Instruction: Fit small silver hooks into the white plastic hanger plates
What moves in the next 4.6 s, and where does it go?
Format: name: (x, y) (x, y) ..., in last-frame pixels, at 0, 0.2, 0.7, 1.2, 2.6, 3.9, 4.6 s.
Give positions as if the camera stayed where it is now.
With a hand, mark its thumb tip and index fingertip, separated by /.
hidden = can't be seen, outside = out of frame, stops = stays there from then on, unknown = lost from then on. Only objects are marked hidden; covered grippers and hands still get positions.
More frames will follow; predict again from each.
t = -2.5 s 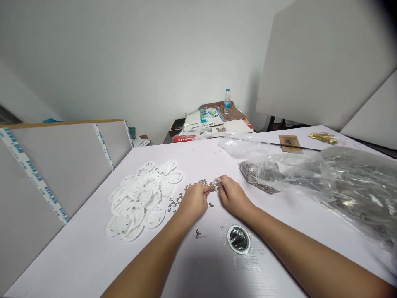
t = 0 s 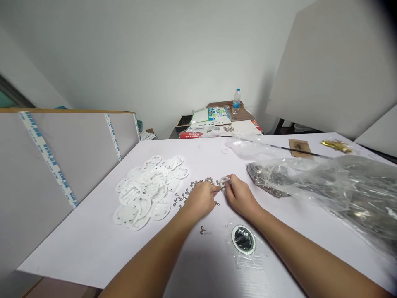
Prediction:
white round plastic hanger plate: (225, 181) (225, 181) (224, 182) (222, 183) (231, 184) (226, 187) (238, 176)
thin dark metal pick tool: (218, 189) (217, 188) (217, 189) hidden (216, 179) (214, 191) (207, 177)
left hand: (213, 194)/(222, 188) (212, 191)/(221, 186) (213, 193)/(221, 186) (211, 199)/(219, 192) (220, 186)/(225, 173) (224, 194)/(224, 189) (210, 184)/(214, 183)
right hand: (227, 184)/(225, 184) (227, 184)/(224, 184) (226, 185)/(223, 185) (226, 186)/(222, 186) (232, 182)/(230, 173) (237, 174)/(229, 189) (235, 175)/(233, 173)

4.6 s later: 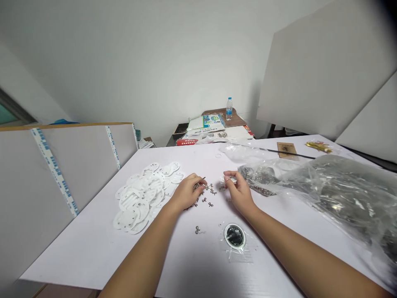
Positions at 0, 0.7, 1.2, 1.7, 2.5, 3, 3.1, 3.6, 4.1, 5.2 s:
white round plastic hanger plate: (228, 178) (237, 175) (239, 172) (235, 175) (230, 178) (230, 178) (229, 179) (218, 186) stops
thin dark metal pick tool: (201, 180) (196, 195) (232, 201) (223, 199) hidden hidden hidden (199, 178) (204, 180) (206, 182)
left hand: (204, 187)/(208, 186) (199, 220)/(199, 208) (234, 210)/(236, 200) (225, 205)/(227, 200) (191, 204)/(194, 206) (191, 197)/(193, 199) (193, 193)/(195, 195) (207, 183)/(207, 182) (210, 186)/(210, 184) (213, 188)/(211, 187)
right hand: (226, 177)/(225, 176) (237, 175)/(235, 170) (243, 168)/(241, 166) (238, 171)/(235, 169) (233, 174)/(230, 172) (232, 173)/(230, 172) (232, 174)/(229, 173) (213, 194)/(215, 179) (212, 195)/(213, 179) (212, 196)/(212, 178)

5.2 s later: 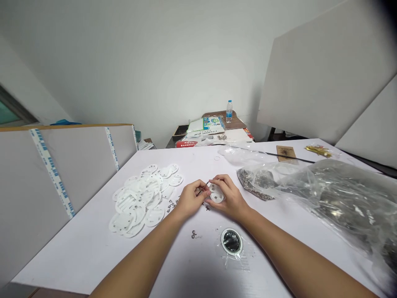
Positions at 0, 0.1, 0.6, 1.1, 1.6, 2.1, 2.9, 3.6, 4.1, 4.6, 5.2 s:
thin dark metal pick tool: (204, 185) (203, 185) (201, 185) (198, 188) (199, 188) (204, 194) (205, 201) hidden hidden hidden (204, 193)
left hand: (210, 191)/(209, 191) (211, 192)/(209, 191) (211, 191)/(208, 193) (210, 197)/(203, 198) (211, 196)/(203, 198) (204, 195)/(210, 195) (200, 200)/(209, 204) (199, 202)/(202, 207) (198, 202)/(203, 206) (200, 202)/(206, 206) (212, 195)/(213, 191)
right hand: (209, 200)/(209, 181) (209, 200)/(209, 182) (209, 201)/(211, 182) (208, 204)/(211, 185) (208, 203)/(209, 185) (214, 200)/(211, 186) (213, 206)/(210, 197) (213, 206)/(213, 199) (213, 205)/(213, 199) (213, 205)/(213, 199) (214, 185)/(217, 188)

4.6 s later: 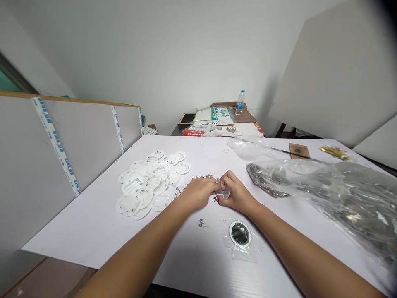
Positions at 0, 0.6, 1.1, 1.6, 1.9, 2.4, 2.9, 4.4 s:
white round plastic hanger plate: (225, 191) (230, 182) (228, 189) (228, 188) (229, 193) (227, 198) (226, 202) (225, 198)
left hand: (208, 192)/(214, 197) (223, 187)/(225, 182) (224, 190)/(216, 187) (225, 190)/(219, 187) (224, 191)/(220, 190) (224, 195)/(219, 193) (223, 199)/(217, 197) (221, 195)/(215, 193)
right hand: (222, 196)/(224, 191) (227, 177)/(229, 180) (230, 181)/(227, 188) (229, 182)/(226, 181) (226, 189)/(224, 182) (225, 193)/(222, 187) (225, 198)/(222, 192) (225, 195)/(219, 187)

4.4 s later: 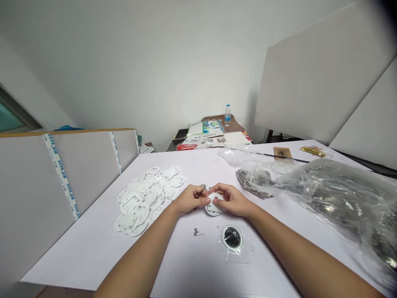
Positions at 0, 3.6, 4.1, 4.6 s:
left hand: (211, 201)/(207, 201) (206, 191)/(209, 191) (190, 188)/(193, 186) (180, 188)/(178, 186)

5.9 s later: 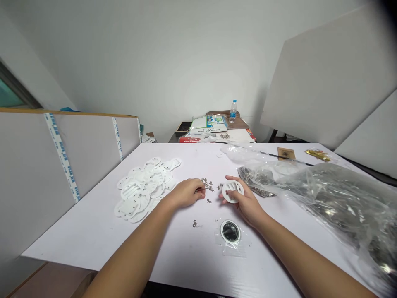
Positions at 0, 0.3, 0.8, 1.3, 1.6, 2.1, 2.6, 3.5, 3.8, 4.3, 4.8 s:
white round plastic hanger plate: (233, 191) (229, 195) (226, 196) (223, 195) (223, 195) (222, 195) (223, 195) stops
thin dark metal pick tool: (200, 190) (205, 184) (206, 179) (208, 181) (209, 181) (211, 182) (210, 187) (211, 188) (213, 192) (215, 193) (216, 193)
left hand: (203, 195)/(204, 196) (210, 188)/(209, 188) (216, 185)/(215, 184) (217, 188)/(216, 188) (216, 188)/(214, 189) (217, 188)/(215, 189) (219, 189)/(217, 189) (216, 189)/(216, 189) (213, 193)/(217, 195) stops
right hand: (228, 189)/(227, 178) (233, 181)/(223, 182) (223, 191)/(222, 189) (223, 196)/(221, 191) (223, 196)/(220, 190) (222, 197)/(219, 191) (224, 195)/(219, 191) (221, 205)/(222, 185) (225, 205)/(221, 188) stops

